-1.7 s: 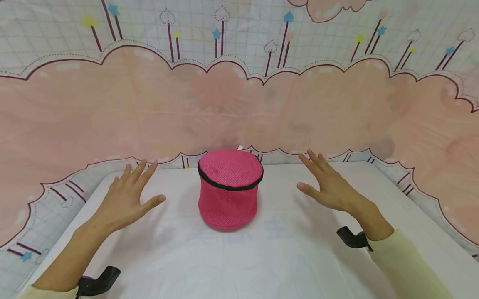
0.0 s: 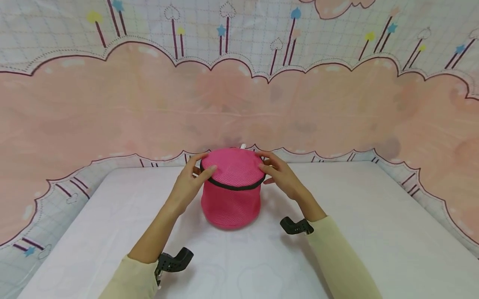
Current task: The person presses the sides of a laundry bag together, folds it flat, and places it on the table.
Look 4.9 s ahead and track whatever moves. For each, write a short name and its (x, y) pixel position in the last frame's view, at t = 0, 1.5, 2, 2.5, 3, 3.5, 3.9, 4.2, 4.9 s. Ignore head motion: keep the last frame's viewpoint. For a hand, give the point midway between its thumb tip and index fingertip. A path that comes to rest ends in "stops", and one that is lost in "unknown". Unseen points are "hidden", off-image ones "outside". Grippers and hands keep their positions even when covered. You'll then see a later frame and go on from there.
pink mesh laundry bag: (232, 188) (232, 190) (230, 191) (231, 193) (233, 195) (234, 196) stops
left hand: (207, 160) (211, 169) (210, 171) (211, 174) (214, 176) (216, 178) (217, 180) (218, 183) (217, 187)
right hand: (252, 159) (246, 166) (245, 169) (244, 172) (244, 174) (244, 175) (245, 177) (246, 179) (246, 184)

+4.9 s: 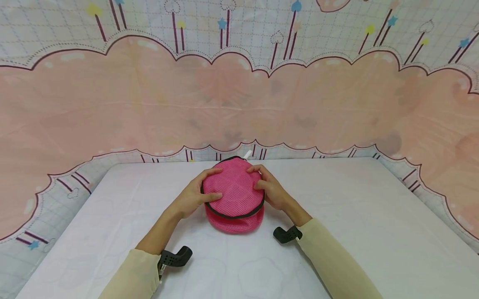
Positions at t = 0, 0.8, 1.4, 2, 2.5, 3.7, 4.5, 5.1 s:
left hand: (217, 182) (217, 186) (218, 188) (220, 193) (220, 194) (223, 194) (224, 198) (207, 189)
right hand: (246, 179) (244, 183) (245, 186) (247, 190) (247, 190) (246, 189) (244, 191) (257, 185)

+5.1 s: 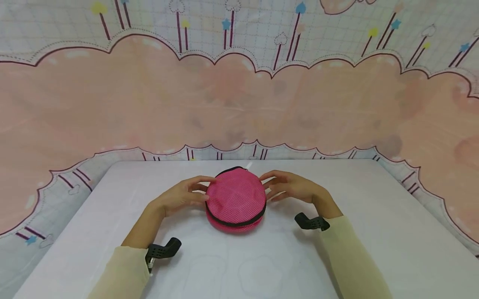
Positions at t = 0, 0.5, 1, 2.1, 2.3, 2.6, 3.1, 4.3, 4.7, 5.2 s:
left hand: (209, 190) (218, 172) (230, 192) (228, 201) (228, 201) (228, 200) (228, 200) (222, 173) (244, 188) (243, 190)
right hand: (259, 185) (254, 172) (236, 186) (232, 195) (233, 194) (233, 194) (234, 194) (233, 193) (212, 246) (209, 245)

